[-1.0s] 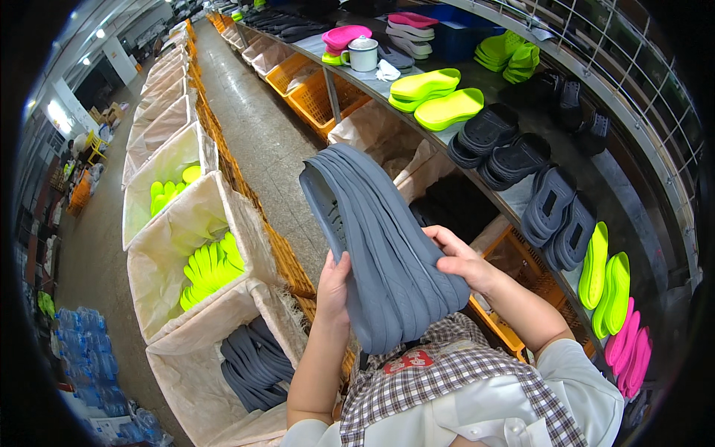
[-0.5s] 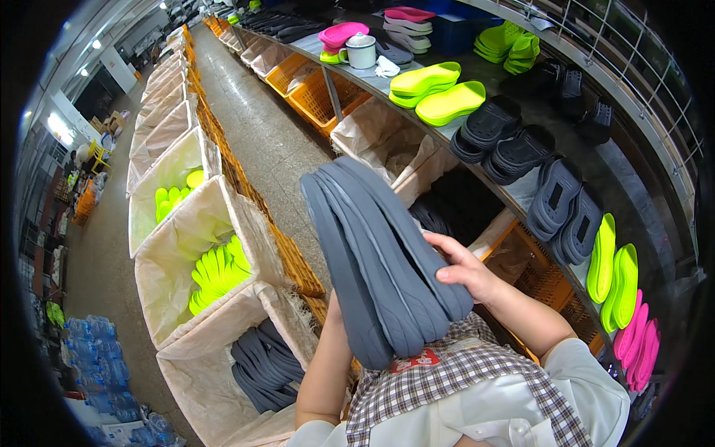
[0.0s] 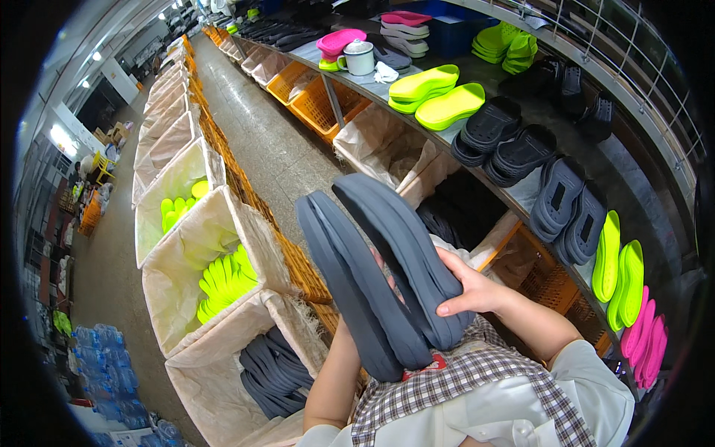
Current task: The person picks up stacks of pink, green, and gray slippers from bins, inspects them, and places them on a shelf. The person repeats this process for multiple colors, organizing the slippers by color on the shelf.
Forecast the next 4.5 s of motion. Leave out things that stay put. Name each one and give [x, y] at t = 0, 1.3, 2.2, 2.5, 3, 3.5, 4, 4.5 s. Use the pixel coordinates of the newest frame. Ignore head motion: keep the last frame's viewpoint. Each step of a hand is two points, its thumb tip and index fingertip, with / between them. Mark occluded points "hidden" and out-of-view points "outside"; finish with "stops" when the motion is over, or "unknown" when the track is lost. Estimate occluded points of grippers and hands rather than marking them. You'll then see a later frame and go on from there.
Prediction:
large stack of gray slipper soles: [360, 291] [382, 270] [368, 287] [375, 284] [387, 285] [410, 260] [414, 269] [368, 281]
small stack of gray slipper soles: [409, 255] [595, 220] [545, 203] [487, 203] [428, 261] [448, 230] [452, 230] [384, 274]
left hand: [363, 273]/[379, 259] [387, 262]/[402, 254] [372, 284]/[389, 272] [377, 282]/[394, 270] unknown
right hand: [437, 314]/[425, 249] [597, 248]/[593, 231] [565, 241]/[559, 216] [520, 246]/[526, 211] [448, 282]/[445, 250] [489, 218]/[443, 230] [487, 214]/[435, 233] [411, 285]/[395, 248]

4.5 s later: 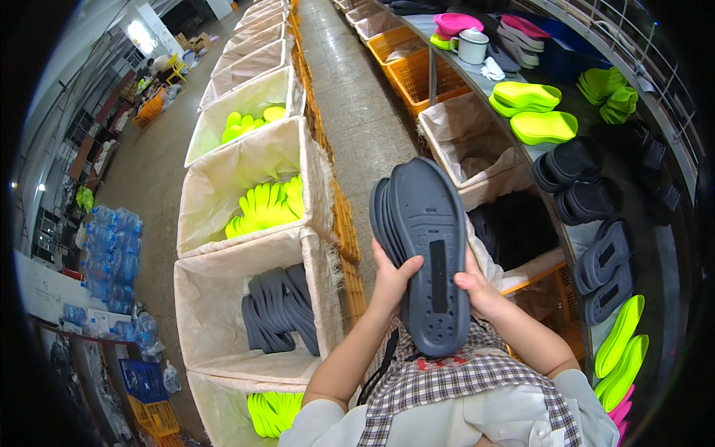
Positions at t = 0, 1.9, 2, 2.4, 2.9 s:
black slipper soles: [664, 205] [664, 205] [664, 205] [645, 197] [668, 245]
right hand: [458, 274]/[452, 235] [652, 243]/[654, 239] [655, 236]/[654, 238] [661, 217]/[658, 216] [664, 289]/[659, 283]

